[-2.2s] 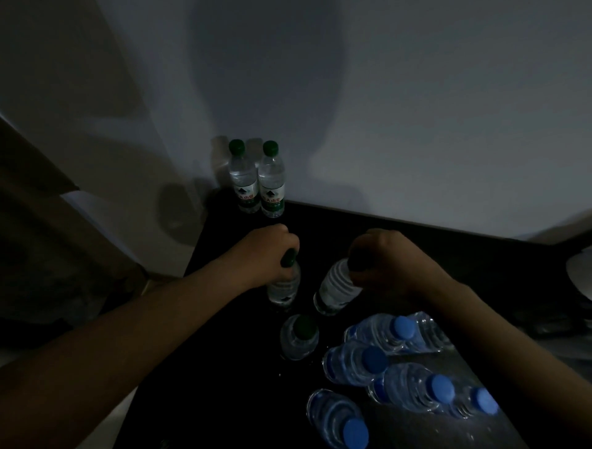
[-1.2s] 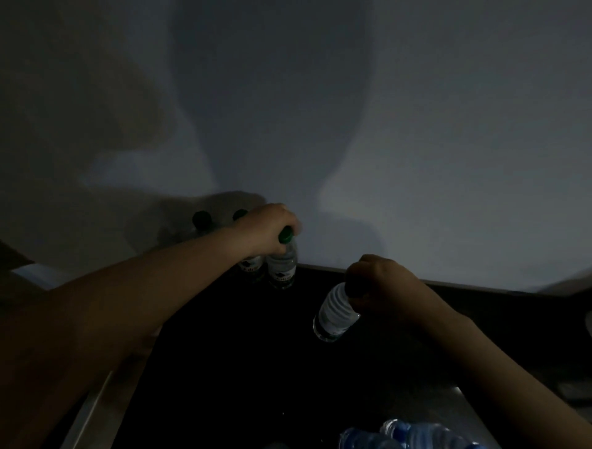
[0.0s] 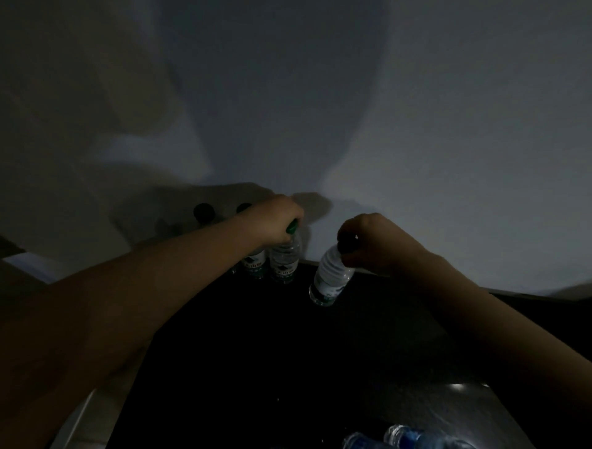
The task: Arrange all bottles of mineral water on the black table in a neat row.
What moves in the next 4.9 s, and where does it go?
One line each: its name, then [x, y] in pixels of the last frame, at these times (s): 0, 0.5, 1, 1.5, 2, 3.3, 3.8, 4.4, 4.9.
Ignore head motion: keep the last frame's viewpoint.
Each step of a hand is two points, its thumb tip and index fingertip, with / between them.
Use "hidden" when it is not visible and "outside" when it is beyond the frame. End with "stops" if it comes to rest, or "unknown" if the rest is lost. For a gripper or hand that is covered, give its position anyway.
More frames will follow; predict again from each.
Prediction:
green-capped water bottle: [332, 273] [320, 256] [317, 256] [322, 263] stops
green-capped water bottle: outside outside outside outside outside outside [311, 407] [368, 289] [364, 267]
blue-capped water bottle: [364, 443] [364, 443] [364, 443] [364, 443] [364, 443] outside [401, 430] [421, 368] [419, 353]
left hand: [288, 234]/[294, 223] [287, 231]/[289, 229] [286, 229]/[289, 227] [289, 230]/[292, 228] [295, 253]/[298, 236] outside [325, 397]/[316, 382] [371, 275]/[379, 260] [367, 251]/[377, 245]
right hand: [343, 252]/[339, 239] [325, 230]/[338, 227] [318, 233]/[332, 230] [324, 238]/[338, 221] [370, 344]/[372, 312] outside outside/[436, 423] [449, 365]/[448, 343] [440, 345]/[437, 323]

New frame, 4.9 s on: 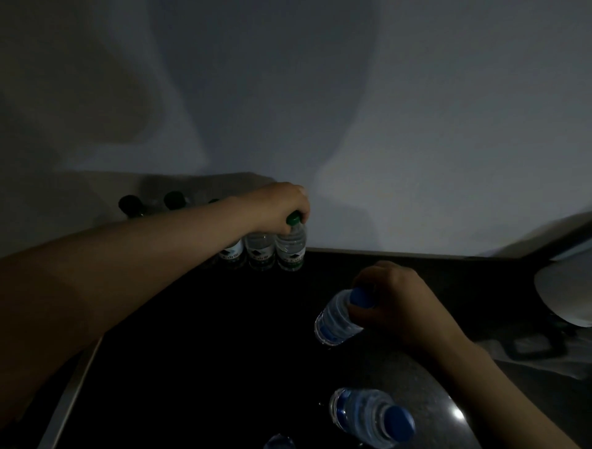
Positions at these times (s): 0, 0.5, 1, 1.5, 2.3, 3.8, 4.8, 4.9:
blue-capped water bottle: [340, 317] [339, 312] [342, 283] [334, 248] [324, 243] stops
blue-capped water bottle: [370, 417] [370, 417] [370, 417] [370, 417] [370, 417] [368, 413] [398, 363] [396, 347]
blue-capped water bottle: [279, 443] [279, 443] [279, 443] [279, 443] [279, 443] [279, 443] [294, 387] [294, 371]
left hand: [292, 226]/[303, 220] [292, 229]/[305, 224] [292, 217]/[307, 214] [292, 218]/[307, 214] [294, 218]/[309, 212] outside/[313, 444] [302, 438]/[308, 421] [304, 416]/[310, 399]
right hand: [346, 305]/[347, 286] [344, 299]/[345, 280] [346, 262]/[348, 248] [334, 219]/[346, 211] [329, 216]/[337, 209] [388, 446]/[387, 404] [414, 343]/[438, 344] [411, 320]/[436, 324]

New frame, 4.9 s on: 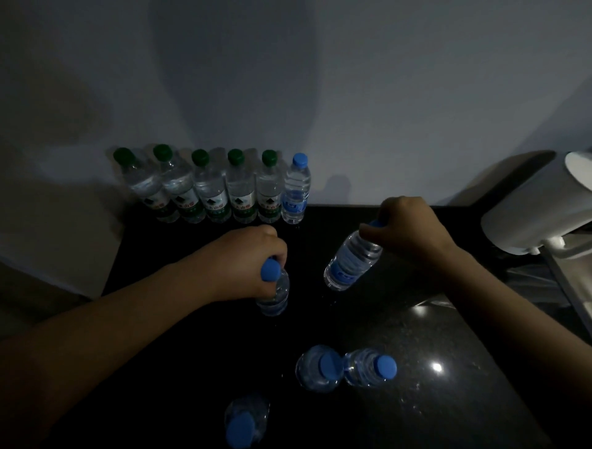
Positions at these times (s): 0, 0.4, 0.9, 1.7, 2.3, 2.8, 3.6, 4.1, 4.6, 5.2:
blue-capped water bottle: [353, 258] [343, 215] [326, 192] [320, 191] [325, 195] stops
blue-capped water bottle: [273, 288] [272, 263] [271, 245] [270, 243] [311, 226] [369, 208] [359, 194] [356, 193] stops
left hand: [274, 287]/[278, 274] [276, 257]/[280, 245] [277, 245]/[278, 233] [276, 240]/[276, 229] [318, 215]/[321, 204] [368, 195]/[377, 186] [360, 178]/[372, 176] [355, 176]/[367, 173] [357, 172]/[367, 172] [360, 168]/[372, 168]
right hand: [359, 227]/[377, 226] [344, 182]/[362, 181] [328, 162]/[343, 161] [321, 163]/[335, 163] [368, 206]/[378, 203] [410, 234]/[417, 228] [397, 239]/[403, 233] [393, 242]/[398, 235] [393, 245]/[399, 236] [401, 249]/[406, 241]

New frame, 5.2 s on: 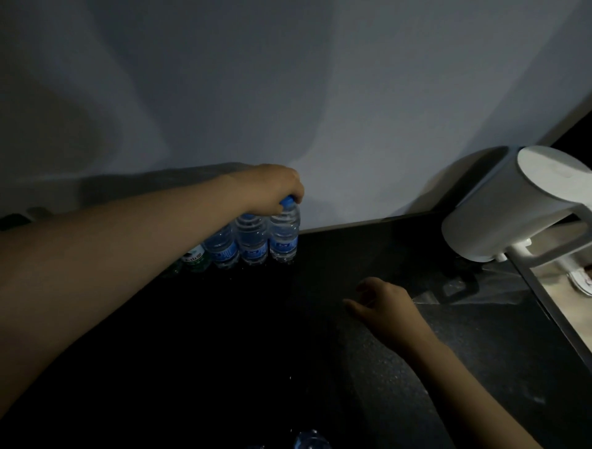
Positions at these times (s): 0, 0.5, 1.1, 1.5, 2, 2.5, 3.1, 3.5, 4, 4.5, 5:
blue-capped water bottle: outside outside outside outside outside outside outside [279, 373] [334, 271] [326, 236] [317, 226]
blue-capped water bottle: hidden hidden outside outside outside outside outside [179, 437] [236, 334] [252, 303] [250, 301]
left hand: [282, 205]/[298, 201] [291, 210]/[303, 194] [254, 263]/[264, 246] [164, 409]/[189, 367] outside outside outside outside [215, 354]/[220, 341] [244, 304]/[250, 286] [241, 298]/[249, 280]
right hand: [345, 298]/[352, 283] [344, 309]/[353, 292] [326, 339]/[332, 310] outside/[259, 411] outside outside outside [276, 373]/[287, 351] [334, 235]/[356, 233] [326, 205]/[342, 203] [317, 198]/[333, 196]

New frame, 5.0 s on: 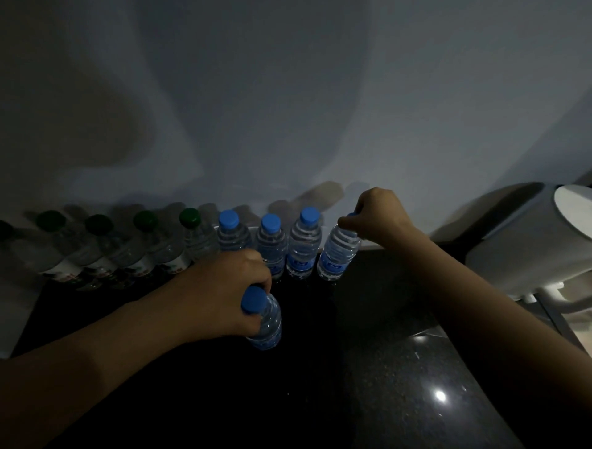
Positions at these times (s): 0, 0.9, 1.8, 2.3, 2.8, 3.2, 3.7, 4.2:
blue-capped water bottle: [263, 318] [260, 318] [334, 285] [387, 257] [370, 250] [374, 250] [370, 248] [369, 247]
left hand: [258, 318]/[268, 300] [257, 317]/[265, 302] [350, 279]/[355, 265] [406, 245]/[412, 231] [387, 237]/[396, 226] [393, 237]/[402, 226] [389, 234]/[397, 224] [387, 226]/[396, 214]
right hand: [341, 220]/[357, 219] [336, 220]/[350, 216] [408, 314]/[417, 301] [427, 344]/[433, 332] [416, 331]/[420, 319] [418, 335]/[423, 323] [420, 336]/[424, 325] [415, 334]/[420, 323]

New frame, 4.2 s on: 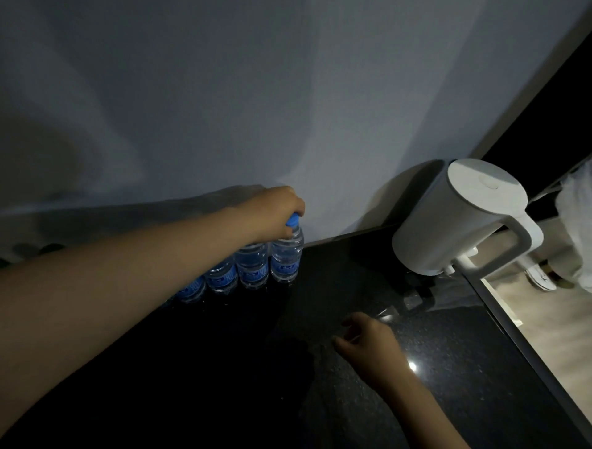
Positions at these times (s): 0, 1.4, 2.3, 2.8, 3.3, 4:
blue-capped water bottle: hidden outside [300, 337] [325, 285] [315, 255] [311, 254]
left hand: [290, 228]/[301, 213] outside outside [219, 434]/[230, 396] [229, 401]/[237, 370] [226, 390]/[233, 361]
right hand: [333, 334]/[339, 321] outside [306, 320]/[313, 298] [325, 256]/[339, 248] [311, 228]/[329, 225] [308, 229]/[325, 228]

